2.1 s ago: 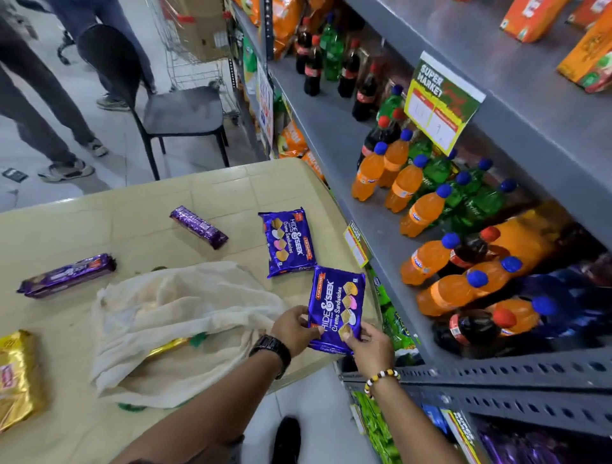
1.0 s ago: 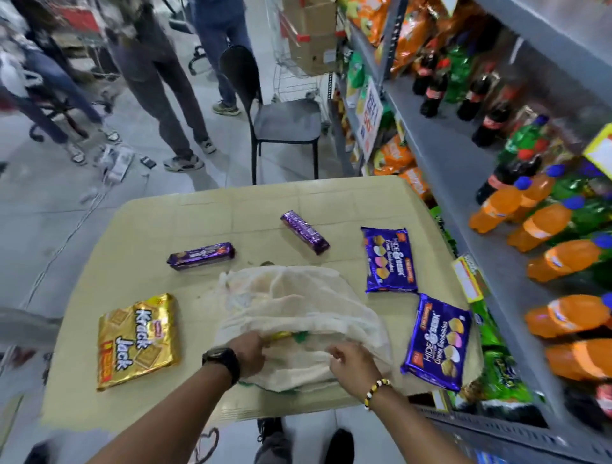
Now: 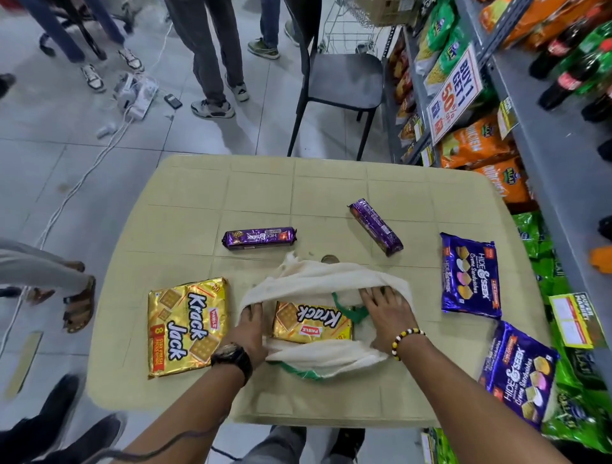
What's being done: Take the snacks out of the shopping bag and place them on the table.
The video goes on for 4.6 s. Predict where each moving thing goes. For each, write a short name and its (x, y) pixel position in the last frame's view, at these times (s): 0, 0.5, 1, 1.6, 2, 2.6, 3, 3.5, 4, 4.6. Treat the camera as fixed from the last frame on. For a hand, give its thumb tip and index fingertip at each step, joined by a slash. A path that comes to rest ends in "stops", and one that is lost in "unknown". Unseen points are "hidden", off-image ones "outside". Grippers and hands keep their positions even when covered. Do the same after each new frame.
blue Hide & Seek creme sandwich pack: (519, 375) (519, 375) (519, 375) (519, 375) (519, 375) (519, 375) (519, 375) (519, 375) (519, 375) (507, 378)
gold Krackjack biscuit pack: (312, 322) (312, 322) (313, 328) (315, 349) (343, 351) (329, 207) (313, 193) stops
cream cloth bag with green handles: (325, 320) (326, 323) (314, 310) stops
left hand: (269, 349)/(256, 298) (273, 310)/(275, 316) (290, 323)/(283, 313) (299, 388)/(285, 368) (323, 418)/(315, 387) (310, 219)/(302, 206) (293, 198)/(287, 191) (298, 200)/(291, 189) (428, 280)/(426, 273) (508, 353)/(490, 336)
right hand: (373, 345)/(366, 287) (364, 334)/(361, 324) (337, 334)/(344, 339) (354, 382)/(363, 373) (399, 425)/(409, 406) (362, 222)/(367, 217) (337, 197)/(341, 196) (348, 224)/(349, 215) (483, 331)/(483, 316) (566, 395)/(568, 387)

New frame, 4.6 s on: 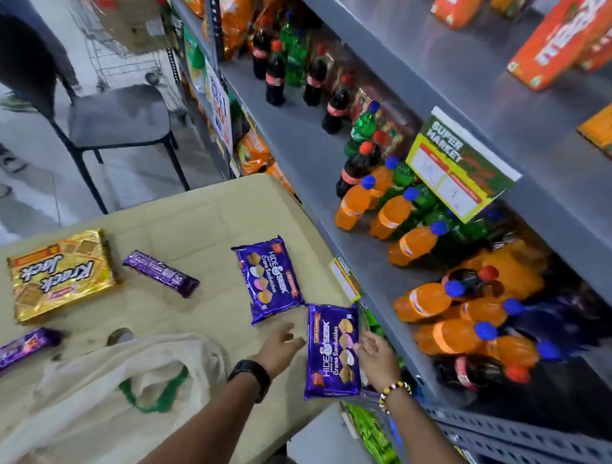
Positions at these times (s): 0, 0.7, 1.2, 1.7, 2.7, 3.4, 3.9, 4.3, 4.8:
blue Hide & Seek creme sandwich pack: (333, 350) (324, 365) (277, 289) (269, 273) stops
slim purple biscuit pack: (161, 273) (161, 273) (161, 273) (161, 273) (160, 273) (66, 310) outside outside (1, 352)
left hand: (304, 339)/(295, 327) (312, 367)/(302, 352) (263, 291)/(254, 281) (257, 271)/(246, 267) (126, 247)/(127, 245) outside outside outside outside
right hand: (356, 348)/(357, 340) (338, 360)/(342, 347) (288, 280)/(288, 268) (279, 260)/(279, 254) (181, 278)/(191, 274) (87, 299)/(99, 290) outside/(16, 323) outside/(18, 324) (19, 308)/(36, 304)

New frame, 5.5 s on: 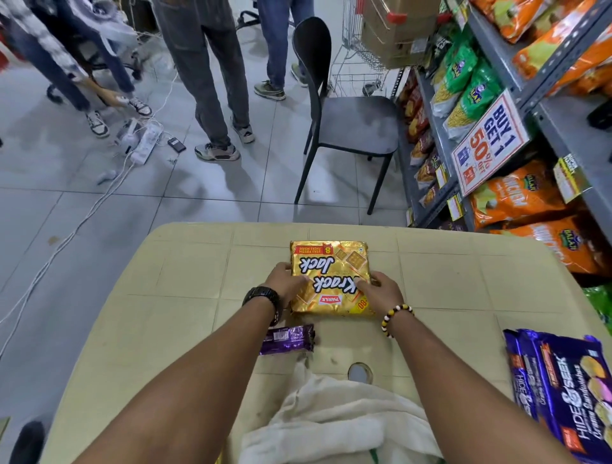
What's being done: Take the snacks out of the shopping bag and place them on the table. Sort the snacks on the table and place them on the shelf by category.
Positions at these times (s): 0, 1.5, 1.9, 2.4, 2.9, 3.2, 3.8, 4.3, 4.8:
gold Krackjack biscuit pack: (330, 277) outside outside outside outside outside outside outside hidden
left hand: (307, 279)/(292, 267) outside outside outside/(165, 435) outside/(180, 427) outside/(166, 434) outside outside unknown
right hand: (355, 279)/(363, 277) outside outside outside outside outside outside outside unknown

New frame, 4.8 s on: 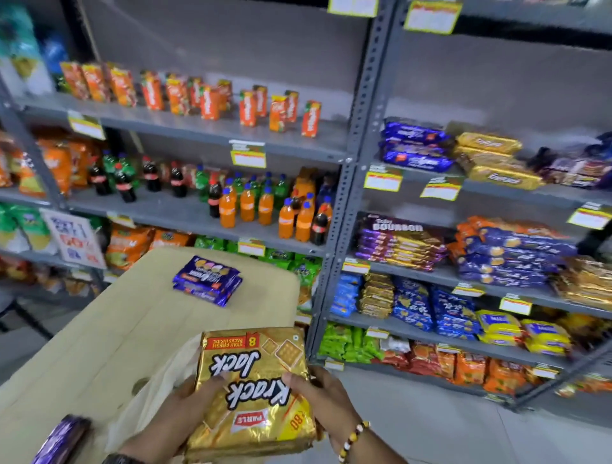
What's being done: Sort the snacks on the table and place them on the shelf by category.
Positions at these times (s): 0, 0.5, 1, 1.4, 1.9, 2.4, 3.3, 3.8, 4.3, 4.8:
blue Hide & Seek creme sandwich pack: (208, 275) (208, 275) (208, 275) (208, 275) (208, 275) (208, 275) (212, 272) (212, 277) (243, 220) (412, 122)
blue Hide & Seek creme sandwich pack: (201, 292) (201, 292) hidden hidden hidden hidden (206, 288) (207, 292) (243, 238) (423, 145)
gold Krackjack biscuit pack: (252, 387) (478, 207) (537, 132) (524, 140) (533, 137) hidden hidden hidden hidden (530, 135)
gold Krackjack biscuit pack: (251, 450) (481, 250) (527, 160) (514, 162) (525, 159) hidden hidden hidden hidden (521, 161)
left hand: (231, 373)/(219, 385) (469, 182)/(431, 205) (523, 113)/(505, 134) (511, 121)/(497, 139) (507, 119)/(472, 126) (342, 245)/(319, 239) (195, 255)/(178, 260) (201, 265)/(199, 270) (234, 207)/(228, 217) (396, 109)/(376, 129)
right hand: (282, 373)/(292, 380) (513, 194)/(503, 213) (561, 119)/(556, 135) (540, 127)/(535, 145) (542, 118)/(546, 118) (380, 191)/(375, 182) (221, 267)/(239, 283) (221, 272)/(230, 282) (265, 216)/(264, 227) (441, 109)/(436, 136)

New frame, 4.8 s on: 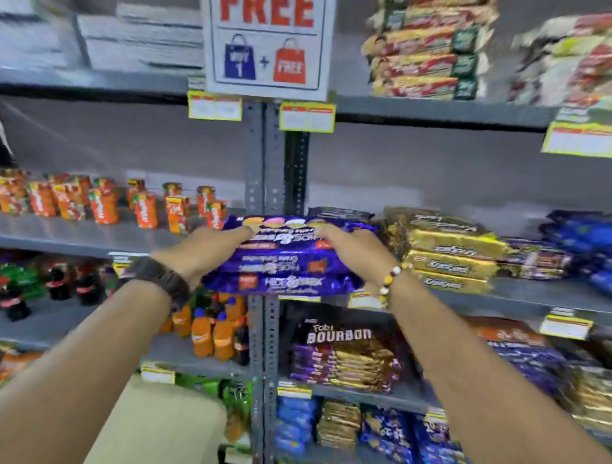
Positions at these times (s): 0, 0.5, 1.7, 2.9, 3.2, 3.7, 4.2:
blue Hide & Seek creme sandwich pack: (279, 243) (346, 217) hidden hidden hidden (342, 226) (342, 226)
blue Hide & Seek creme sandwich pack: (284, 280) (345, 245) hidden hidden hidden (340, 250) (340, 250)
slim purple biscuit pack: outside outside outside outside outside (180, 357) (558, 285)
slim purple biscuit pack: outside outside outside outside outside (180, 382) (561, 314)
left hand: (257, 226)/(239, 251) (327, 199)/(309, 220) outside outside outside (134, 402)/(133, 384) (526, 318)/(504, 295)
right hand: (312, 225)/(324, 252) (370, 204)/(375, 220) outside outside outside (216, 379)/(221, 354) outside/(610, 301)

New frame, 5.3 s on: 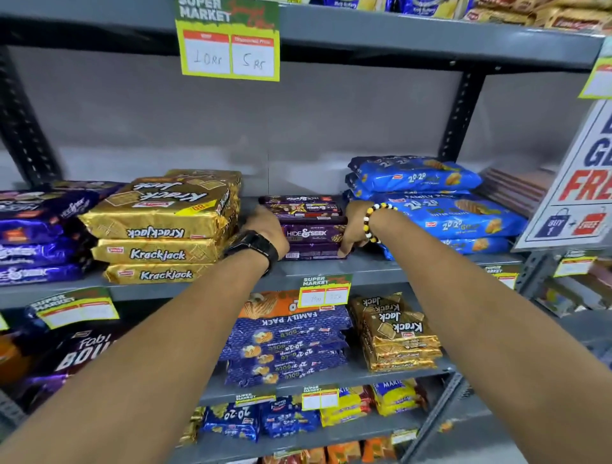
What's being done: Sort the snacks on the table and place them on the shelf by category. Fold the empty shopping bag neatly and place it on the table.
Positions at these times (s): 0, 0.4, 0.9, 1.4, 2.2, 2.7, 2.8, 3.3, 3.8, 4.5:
left hand: (273, 244)/(255, 215) (281, 230)/(271, 200) outside unknown
right hand: (337, 259)/(348, 234) (303, 234)/(312, 191) outside outside outside outside outside outside outside unknown

